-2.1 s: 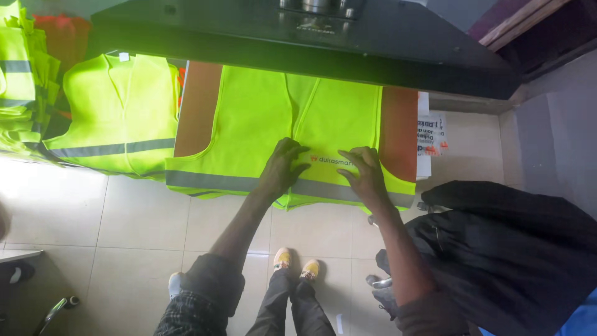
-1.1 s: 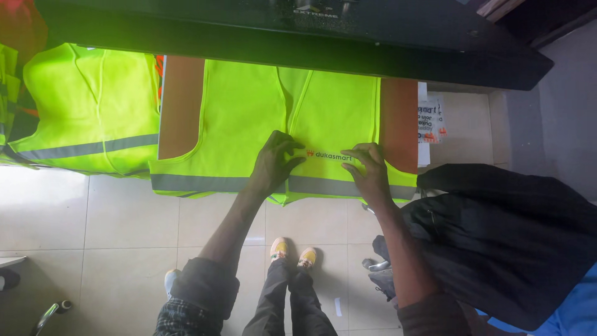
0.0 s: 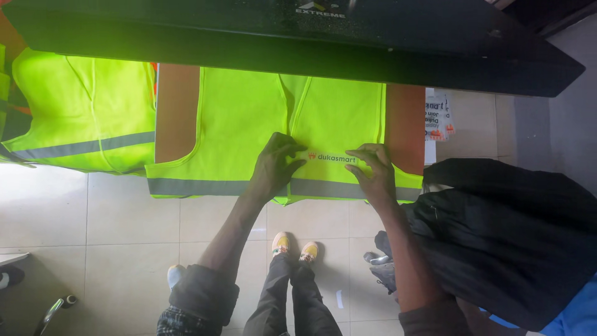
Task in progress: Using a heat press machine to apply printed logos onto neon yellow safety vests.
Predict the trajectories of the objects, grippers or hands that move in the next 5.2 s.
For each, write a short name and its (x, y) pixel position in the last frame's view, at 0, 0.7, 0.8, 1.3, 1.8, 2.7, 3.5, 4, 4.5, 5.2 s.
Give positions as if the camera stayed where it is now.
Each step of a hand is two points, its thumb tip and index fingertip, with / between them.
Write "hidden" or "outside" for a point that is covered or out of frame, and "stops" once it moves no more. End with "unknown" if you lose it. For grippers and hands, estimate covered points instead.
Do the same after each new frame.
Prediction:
neon yellow safety vest: (289, 136) (289, 136) (289, 136) (289, 136) (289, 136) (291, 133) (282, 186) stops
black heat press lid with lever handle: (312, 33) (312, 33) (312, 33) (312, 33) (312, 33) (312, 33) (312, 33) (312, 33) outside (285, 90)
red-brown sliding heat press tray: (291, 123) (291, 123) (291, 123) (291, 123) (291, 123) (291, 109) (141, 64) stops
left hand: (304, 162)/(303, 150) (305, 164)/(303, 151) (306, 164)/(304, 151) (306, 164)/(304, 151) (170, 143)/(162, 134) (164, 114)/(159, 111) (256, 245)/(264, 230) unknown
right hand: (345, 165)/(348, 153) (345, 166)/(348, 154) (346, 167)/(348, 154) (346, 168)/(348, 154) (440, 174)/(442, 168) (421, 131)/(425, 128) (455, 227)/(442, 217) unknown

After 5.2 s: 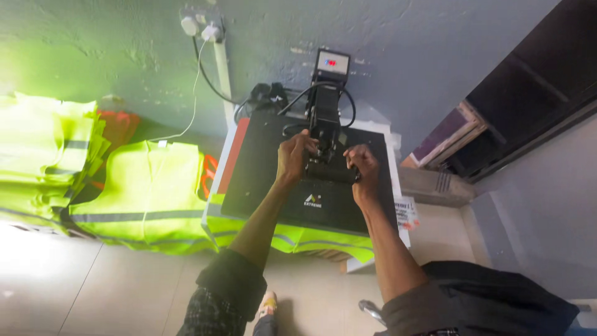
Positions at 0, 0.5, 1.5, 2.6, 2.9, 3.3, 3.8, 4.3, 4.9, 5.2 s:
left hand: (305, 129)/(317, 150) (310, 170)/(308, 172) (307, 174)/(305, 179) (300, 178)/(295, 160) (302, 163)/(298, 178) (297, 177)/(296, 158) (298, 176)/(291, 164) (299, 179)/(296, 160) stops
right hand: (351, 151)/(355, 164) (329, 166)/(334, 171) (337, 184)/(337, 185) (328, 174)/(323, 184) (328, 173)/(325, 182) (328, 172)/(323, 184) (326, 174)/(323, 184) (324, 170)/(324, 182) stops

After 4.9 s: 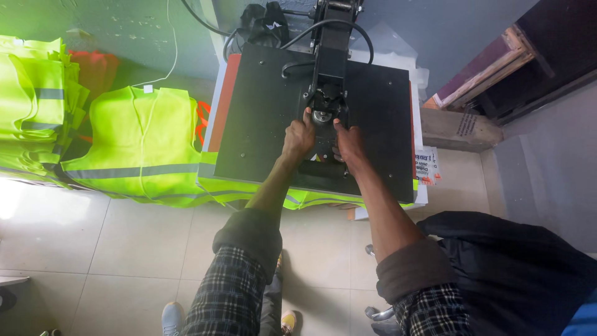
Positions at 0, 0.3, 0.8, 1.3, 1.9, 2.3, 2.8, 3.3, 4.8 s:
left hand: (306, 128)/(306, 106) (306, 128)/(305, 105) (306, 128)/(306, 105) (307, 128)/(307, 106) (307, 130)/(307, 105) (307, 134)/(310, 112) (309, 126)/(308, 111) (309, 134)/(311, 111) (332, 90)/(317, 109)
right hand: (335, 119)/(337, 133) (336, 117)/(337, 135) (335, 117)/(336, 136) (336, 117)/(337, 136) (336, 116)/(337, 136) (336, 116)/(337, 136) (336, 116)/(337, 137) (336, 117)/(337, 136) (332, 91)/(337, 114)

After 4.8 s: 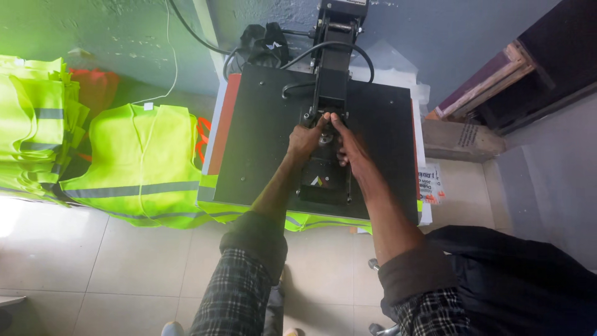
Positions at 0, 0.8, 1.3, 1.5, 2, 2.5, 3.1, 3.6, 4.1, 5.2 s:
clear logo transfer film: hidden hidden hidden hidden hidden hidden (345, 197) (345, 197) (345, 197) (342, 209)
neon yellow safety vest: (308, 222) (308, 222) (308, 222) (308, 222) (308, 222) (308, 222) (308, 222) (315, 195) (308, 192) (314, 190)
black heat press lid with lever handle: (323, 142) (322, 143) (320, 144) (319, 138) (338, 80) (349, 76) (337, 97) stops
red-brown sliding heat press tray: (225, 124) (225, 124) (225, 124) (225, 124) (225, 124) (225, 124) (225, 124) (316, 172) (308, 170) (318, 175)
left hand: (331, 115)/(316, 133) (329, 116)/(319, 132) (330, 104)/(341, 107) (325, 89)/(331, 109) outside outside (163, 94)/(171, 97) (230, 152)/(217, 148) (218, 164)/(202, 150) (322, 182)/(322, 176)
right hand: (332, 116)/(336, 138) (327, 111)/(343, 130) (340, 108)/(343, 122) (374, 89)/(367, 119) outside outside (464, 123)/(462, 125) (418, 170)/(420, 171) (388, 187)/(395, 176) (325, 203)/(326, 202)

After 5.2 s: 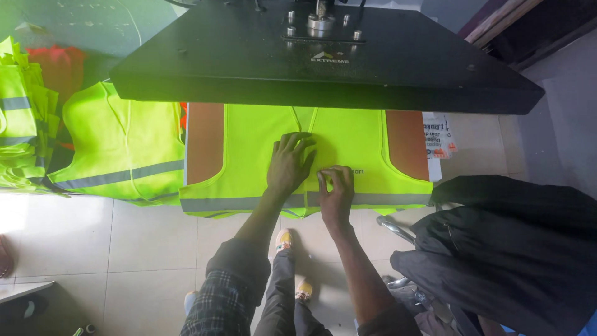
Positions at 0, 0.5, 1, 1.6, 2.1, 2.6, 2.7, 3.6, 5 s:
clear logo transfer film: (343, 172) (340, 165) (407, 164) (396, 189) (409, 121) (390, 81) hidden hidden hidden
left hand: (313, 151)/(313, 144) (318, 160)/(314, 146) (325, 170)/(317, 146) (406, 206)/(421, 192) (467, 100)/(477, 82) (469, 44)/(461, 26) (465, 66)/(462, 52) (275, 219)/(278, 208) outside
right hand: (319, 174)/(320, 174) (339, 173)/(341, 174) (422, 182)/(425, 187) (431, 203)/(441, 210) (473, 104)/(480, 96) (456, 47)/(463, 29) (454, 70)/(455, 56) (380, 209)/(376, 201) unknown

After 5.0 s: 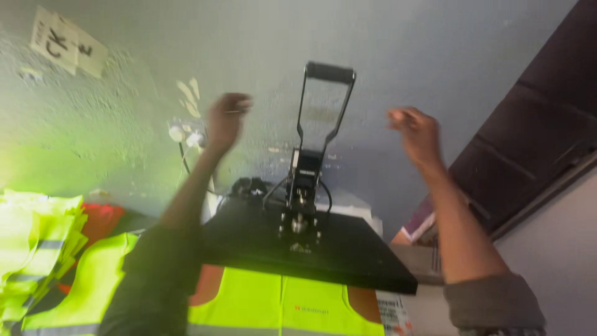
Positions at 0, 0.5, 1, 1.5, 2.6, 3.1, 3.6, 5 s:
black heat press lid with lever handle: (300, 235) (299, 240) (294, 262) (293, 267) (291, 266) (292, 267) (291, 268) (294, 254)
left hand: (241, 99)/(243, 92) (314, 83)/(317, 93) (284, 252)/(295, 254) (296, 288)/(295, 283) (291, 295)/(290, 301) (291, 294)/(291, 300) (292, 295)/(290, 301) (311, 126)/(313, 132)
right hand: (395, 111)/(392, 110) (343, 81)/(341, 99) (315, 252)/(315, 264) (298, 298)/(302, 314) (293, 298)/(300, 317) (294, 299)/(300, 317) (295, 298)/(299, 315) (331, 129)/(334, 147)

